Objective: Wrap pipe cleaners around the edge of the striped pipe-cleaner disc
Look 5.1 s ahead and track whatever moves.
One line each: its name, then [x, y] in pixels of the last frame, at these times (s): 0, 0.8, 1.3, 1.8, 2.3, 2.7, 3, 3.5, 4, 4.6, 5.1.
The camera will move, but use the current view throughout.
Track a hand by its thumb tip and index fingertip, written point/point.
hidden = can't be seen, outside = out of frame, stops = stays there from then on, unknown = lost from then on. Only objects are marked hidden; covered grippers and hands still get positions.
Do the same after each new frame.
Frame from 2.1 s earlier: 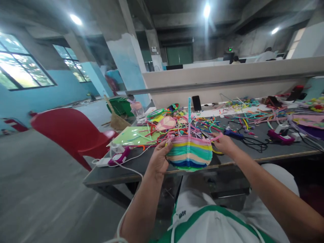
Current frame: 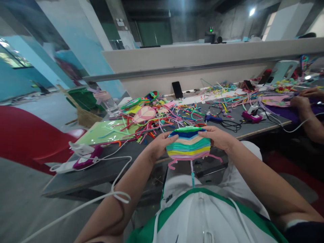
left hand: [179, 137]/[183, 135] [177, 143]/[182, 139] [175, 149]/[178, 144] [176, 149]/[179, 144] [172, 153]/[177, 152] [182, 159]/[182, 158] [181, 160]/[181, 158] [182, 159]/[181, 156] [184, 161]/[182, 159] [183, 158]/[180, 155] [184, 158]/[181, 158]
right hand: [198, 134]/[194, 133] [194, 132]/[191, 132] [205, 149]/[199, 153] [203, 157]/[202, 158] [205, 157]/[204, 159] [209, 160]/[206, 160] [207, 158]/[206, 159] [209, 153]/[205, 154] [209, 161]/[208, 161] [208, 150]/[205, 149] [205, 152]/[203, 153]

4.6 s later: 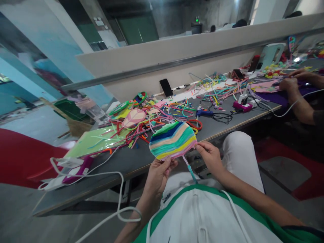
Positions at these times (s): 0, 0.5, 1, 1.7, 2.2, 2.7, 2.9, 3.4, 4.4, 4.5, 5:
striped pipe-cleaner disc with stem: [173, 141] [176, 143] [173, 143] [173, 144] [181, 142] [182, 144] [182, 143] [181, 142] [177, 143] [177, 143] [181, 141]
left hand: [172, 158]/[170, 155] [174, 158]/[172, 158] [171, 160]/[170, 158] [169, 160]/[169, 159] [166, 160]/[170, 159] [169, 165]/[169, 165] [169, 162]/[169, 162] [169, 163]/[169, 161] [170, 161]/[168, 160] [170, 161]/[167, 159] [169, 156]/[169, 156]
right hand: [198, 146]/[195, 146] [195, 149]/[194, 150] [193, 153]/[193, 152] [194, 148]/[194, 154] [191, 144]/[186, 141] [192, 145]/[186, 143] [192, 145]/[186, 143] [191, 144]/[186, 141] [186, 145]/[181, 144] [187, 144]/[182, 143] [190, 143]/[187, 141]

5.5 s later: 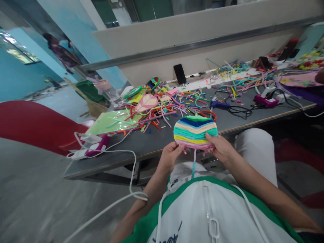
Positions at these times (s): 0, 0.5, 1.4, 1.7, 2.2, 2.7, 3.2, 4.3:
left hand: [184, 146]/[184, 149] [183, 147]/[186, 150] [186, 152]/[189, 152] [188, 154]/[188, 154] [189, 154]/[188, 154] [189, 153]/[186, 153] [189, 153]/[187, 154] [188, 149]/[187, 149]

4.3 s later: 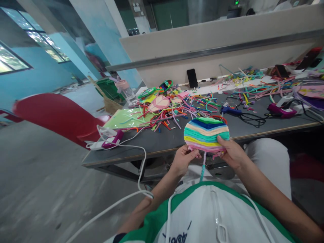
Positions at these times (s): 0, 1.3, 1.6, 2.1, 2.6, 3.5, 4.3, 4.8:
left hand: [198, 152]/[197, 151] [208, 158]/[210, 157] [200, 153]/[201, 150] [194, 142]/[194, 143] [192, 142]/[193, 138] [195, 142]/[194, 136] [190, 140]/[192, 135] [192, 140]/[193, 130]

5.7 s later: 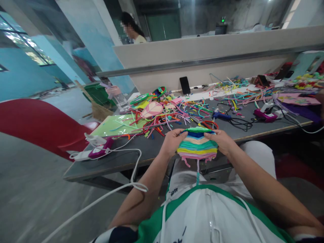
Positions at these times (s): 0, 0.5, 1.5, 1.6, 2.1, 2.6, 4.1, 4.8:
striped pipe-cleaner disc with stem: [197, 143] [196, 143] [196, 139] [196, 139] [196, 140] [198, 139] [199, 137] [196, 134]
left hand: [189, 133]/[190, 131] [185, 136]/[186, 132] [188, 147]/[188, 141] [189, 149]/[188, 142] [190, 152]/[190, 146] [189, 147]/[191, 144] [184, 142]/[186, 140] [183, 140]/[184, 137]
right hand: [205, 135]/[203, 134] [204, 135]/[202, 134] [205, 150]/[202, 145] [204, 151]/[201, 146] [203, 151]/[201, 145] [204, 147]/[202, 144] [204, 143]/[203, 140] [213, 133]/[206, 137]

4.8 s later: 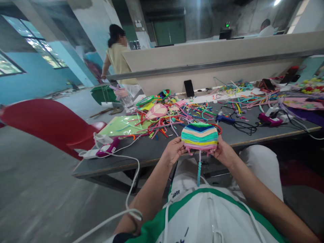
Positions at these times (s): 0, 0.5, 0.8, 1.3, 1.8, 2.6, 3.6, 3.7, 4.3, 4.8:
striped pipe-cleaner disc with stem: [199, 136] [198, 131] [198, 132] [192, 127] [192, 128] [192, 128] [193, 128] [194, 129] [199, 134] [201, 137]
left hand: [186, 142]/[188, 139] [185, 137]/[185, 134] [184, 137]/[185, 133] [180, 135]/[180, 131] [180, 135]/[181, 131] [180, 136]/[180, 132] [181, 136]/[181, 132] [181, 136]/[181, 132] [184, 137]/[185, 133] [185, 133]/[187, 128]
right hand: [216, 136]/[209, 139] [216, 139]/[211, 141] [221, 142]/[216, 140] [220, 145]/[215, 143] [219, 146]/[215, 143] [219, 146]/[214, 143] [219, 146]/[214, 143] [219, 146]/[214, 144] [218, 142]/[211, 139] [218, 140]/[215, 133]

